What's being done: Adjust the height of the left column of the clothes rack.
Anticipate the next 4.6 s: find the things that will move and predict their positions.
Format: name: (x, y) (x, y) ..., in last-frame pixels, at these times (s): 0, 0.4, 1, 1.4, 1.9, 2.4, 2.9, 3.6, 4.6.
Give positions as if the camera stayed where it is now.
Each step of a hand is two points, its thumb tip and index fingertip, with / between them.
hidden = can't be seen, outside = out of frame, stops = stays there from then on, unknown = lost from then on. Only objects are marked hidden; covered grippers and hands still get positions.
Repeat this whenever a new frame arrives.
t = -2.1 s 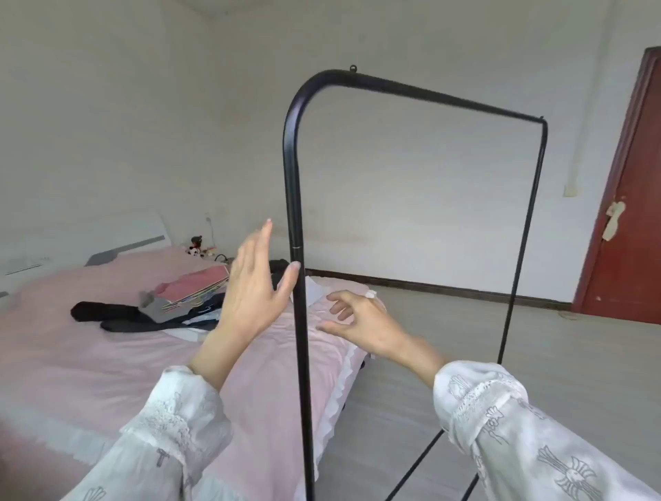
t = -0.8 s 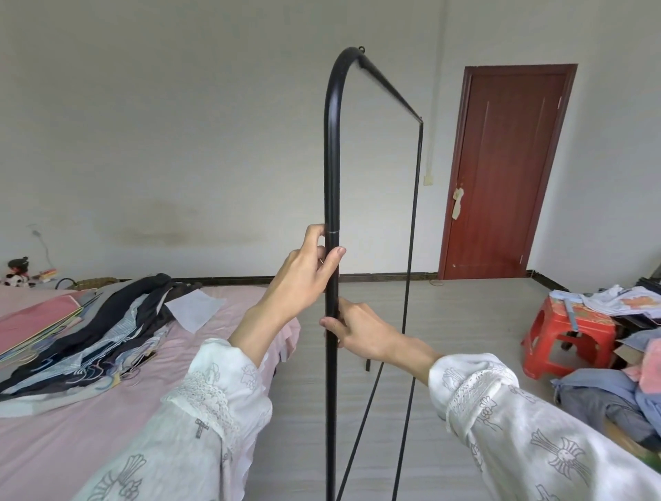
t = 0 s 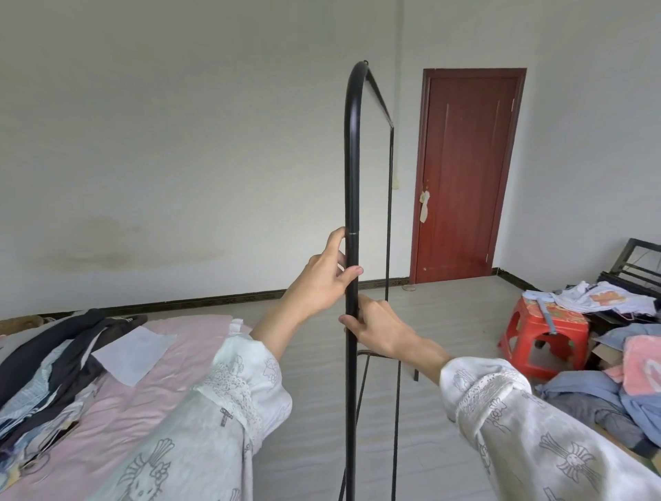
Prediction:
black metal clothes rack: (352, 253) (341, 232) (322, 212) (299, 204) (287, 197) (291, 191) (286, 186) (266, 182) (251, 181)
left hand: (360, 265)/(352, 225) (344, 239)/(340, 210) (325, 218)/(322, 197) (301, 209)/(300, 190) (287, 201)/(288, 185) (291, 194)/(290, 180) (286, 189)/(285, 176) (266, 186)/(267, 175) (248, 185)/(248, 178)
right hand: (341, 314)/(348, 313) (333, 278)/(341, 279) (317, 246)/(325, 249) (296, 234)/(302, 236) (284, 222)/(290, 225) (287, 212)/(293, 215) (282, 205)/(288, 208) (263, 199)/(266, 200) (259, 195)/(258, 197)

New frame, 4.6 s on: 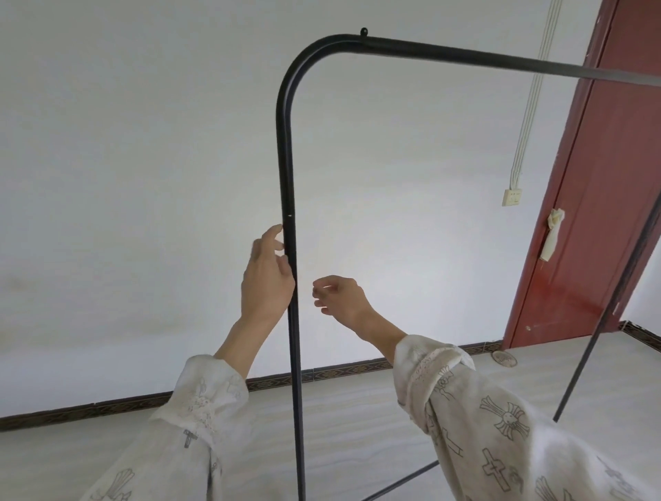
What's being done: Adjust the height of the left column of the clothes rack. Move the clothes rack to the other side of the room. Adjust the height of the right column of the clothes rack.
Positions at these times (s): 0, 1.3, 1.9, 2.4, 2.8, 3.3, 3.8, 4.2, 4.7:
black metal clothes rack: (290, 238) outside outside outside (637, 195) (601, 204) (601, 205) (599, 203) (608, 207)
left hand: (279, 255)/(280, 224) outside outside/(651, 241) (643, 224)/(631, 222) (623, 220)/(615, 212) (622, 222)/(615, 225) (635, 230)/(635, 229) (636, 227)/(627, 228) (645, 233)/(641, 230)
right hand: (317, 289)/(312, 291) outside outside (660, 217)/(643, 214) (632, 207)/(628, 206) (640, 209)/(634, 210) (660, 194)/outside (655, 189)/(660, 198) outside

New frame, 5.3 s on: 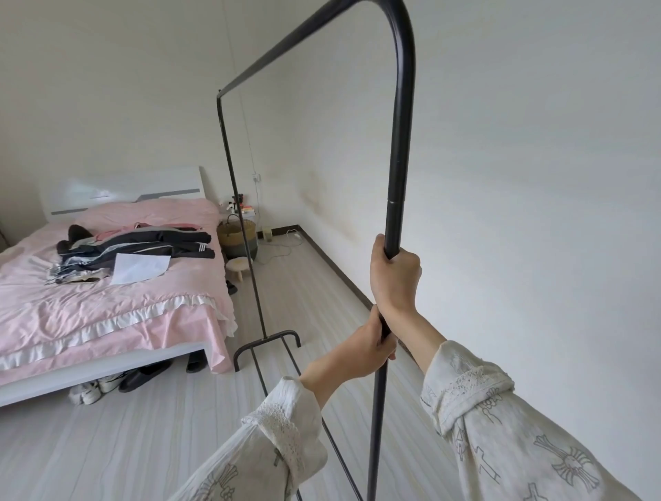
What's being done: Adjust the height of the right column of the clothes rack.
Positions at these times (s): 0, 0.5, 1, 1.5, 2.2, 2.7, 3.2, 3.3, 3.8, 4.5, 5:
black metal clothes rack: (393, 241) (356, 231) (336, 211) (325, 198) (320, 185) (343, 175) (364, 169) (367, 168) (381, 163) (395, 163) (382, 166)
left hand: (392, 332)/(394, 321) (341, 312)/(344, 307) (319, 273)/(316, 269) (307, 249)/(307, 246) (302, 226)/(298, 221) (328, 207)/(329, 207) (351, 194)/(352, 194) (354, 192)/(355, 192) (370, 185)/(370, 185) (390, 179)/(389, 179) (387, 180)/(383, 182)
right hand: (377, 236)/(383, 270) (325, 225)/(324, 252) (309, 202)/(304, 220) (298, 189)/(293, 203) (296, 178)/(290, 188) (323, 168)/(320, 176) (347, 161)/(345, 168) (351, 160)/(350, 167) (366, 157)/(367, 162) (386, 153)/(389, 157) (374, 151)/(381, 157)

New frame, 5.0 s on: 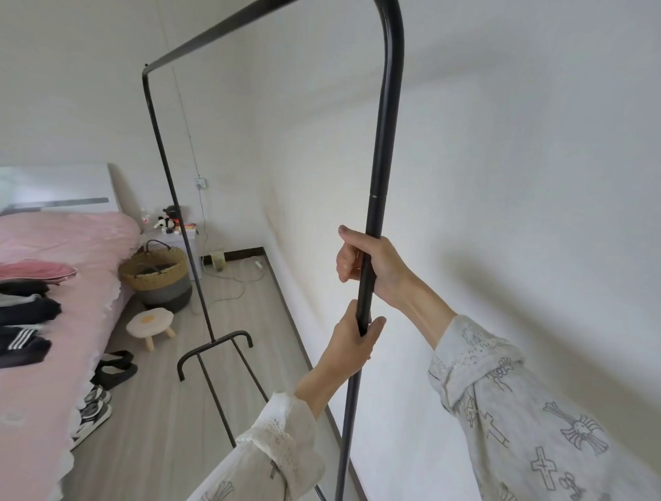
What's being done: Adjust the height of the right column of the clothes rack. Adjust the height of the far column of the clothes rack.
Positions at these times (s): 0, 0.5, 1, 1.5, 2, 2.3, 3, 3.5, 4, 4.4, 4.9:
black metal clothes rack: (373, 232) (386, 236) (378, 240) (402, 311) (124, 250) (124, 250) (124, 250) (176, 167) (220, 166) (258, 171) (282, 179)
left hand: (379, 318)/(365, 325) (392, 325)/(385, 331) (384, 335)/(365, 339) (269, 404)/(281, 400) (131, 354)/(150, 347) (109, 290)/(122, 283) (141, 212)/(149, 209) (172, 178)/(181, 171) (209, 174)/(208, 171) (234, 172)/(232, 169) (239, 171)/(239, 167)
right hand: (335, 231)/(358, 263) (364, 242)/(394, 264) (347, 246)/(370, 272) (327, 388)/(344, 407) (180, 340)/(201, 338) (158, 279)/(171, 283) (165, 206)/(174, 208) (176, 196)/(182, 199) (209, 189)/(213, 193) (233, 186)/(235, 190) (239, 186)/(242, 188)

